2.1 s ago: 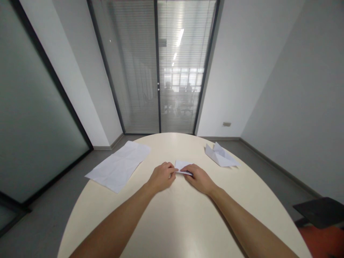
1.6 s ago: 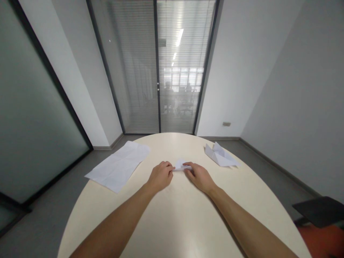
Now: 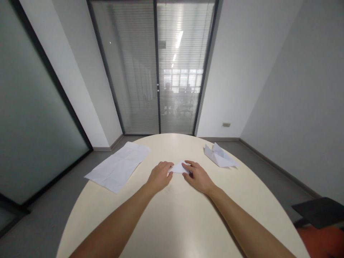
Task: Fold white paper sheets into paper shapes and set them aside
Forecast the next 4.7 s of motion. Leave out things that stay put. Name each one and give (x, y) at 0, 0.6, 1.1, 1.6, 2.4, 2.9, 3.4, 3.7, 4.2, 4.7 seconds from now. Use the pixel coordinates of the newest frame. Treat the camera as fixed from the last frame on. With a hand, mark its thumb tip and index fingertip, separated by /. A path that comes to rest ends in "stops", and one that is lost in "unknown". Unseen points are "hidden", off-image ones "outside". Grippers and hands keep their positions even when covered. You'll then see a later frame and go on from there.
left hand: (171, 172)/(174, 167) (174, 172)/(177, 170) (174, 171)/(176, 171) (171, 168)/(172, 169) (173, 169)/(174, 168) (174, 172)/(177, 164) (172, 174)/(178, 172) (176, 175)/(177, 172) stops
right hand: (185, 173)/(182, 164) (184, 173)/(181, 168) (185, 171)/(179, 168) (185, 171)/(180, 166) (188, 171)/(181, 164) (188, 170)/(181, 162) (182, 179)/(174, 172) (180, 178)/(175, 171) (181, 179)/(177, 168) (180, 178)/(180, 166)

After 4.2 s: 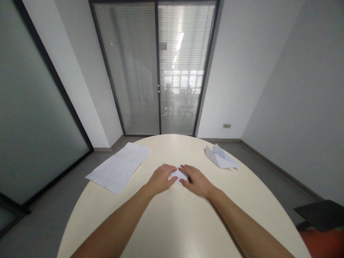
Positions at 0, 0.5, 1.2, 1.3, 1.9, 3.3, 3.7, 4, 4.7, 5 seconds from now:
folded white paper boat: (179, 175) (179, 174) (180, 174) (180, 174) (179, 171) (181, 180) (182, 177) (182, 166) (178, 165) (179, 168)
left hand: (177, 177)/(178, 170) (177, 178)/(178, 170) (178, 180)/(178, 170) (178, 180)/(178, 169) (177, 176)/(177, 162) (175, 171)/(176, 170) (174, 169)/(177, 169) (167, 162)/(168, 159) (168, 163)/(164, 153) (170, 165)/(168, 155)
right hand: (181, 180)/(178, 169) (181, 180)/(181, 167) (181, 179)/(181, 170) (181, 179)/(182, 170) (184, 173)/(181, 165) (183, 175)/(180, 169) (190, 169)/(188, 166) (196, 161)/(194, 156) (194, 162)/(191, 160) (187, 169)/(185, 164)

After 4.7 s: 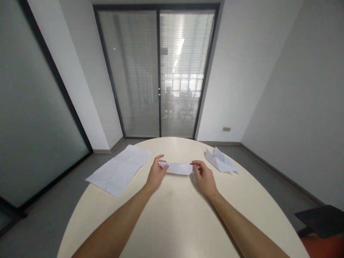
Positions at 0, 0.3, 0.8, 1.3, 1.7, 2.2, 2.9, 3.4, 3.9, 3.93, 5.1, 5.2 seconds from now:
folded white paper boat: (178, 168) (179, 171) (179, 175) (178, 175) (178, 175) (176, 173) (180, 169) (181, 167) (191, 165) (192, 164) (209, 162) (209, 162)
left hand: (168, 165)/(164, 156) (170, 168)/(169, 158) (173, 172)/(176, 162) (178, 183)/(179, 171) (177, 181)/(175, 169) (174, 177)/(168, 166) (178, 179)/(174, 167) (177, 178)/(173, 167) (175, 178)/(174, 170) (175, 179)/(174, 170) (163, 173)/(155, 162) (158, 170)/(149, 161)
right hand: (194, 166)/(191, 163) (187, 172)/(185, 167) (185, 173)/(183, 172) (184, 179)/(177, 174) (183, 180)/(178, 173) (184, 179)/(180, 174) (184, 175)/(183, 171) (185, 174)/(184, 170) (197, 173)/(193, 168) (198, 173)/(193, 168) (195, 173)/(189, 171) (193, 174)/(187, 173)

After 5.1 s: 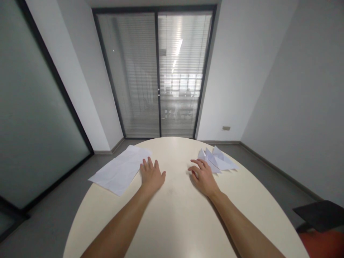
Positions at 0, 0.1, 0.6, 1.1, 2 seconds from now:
flat white paper sheet: (121, 169) (122, 169) (159, 177) (166, 176) (174, 179)
left hand: (164, 172)/(155, 161) (159, 170)/(150, 161) (183, 180)/(183, 181) (177, 180)/(178, 171) (173, 175)/(171, 167)
right hand: (195, 172)/(189, 170) (193, 173)/(188, 172) (187, 176)/(181, 172) (183, 176)/(180, 170) (179, 183)/(180, 171)

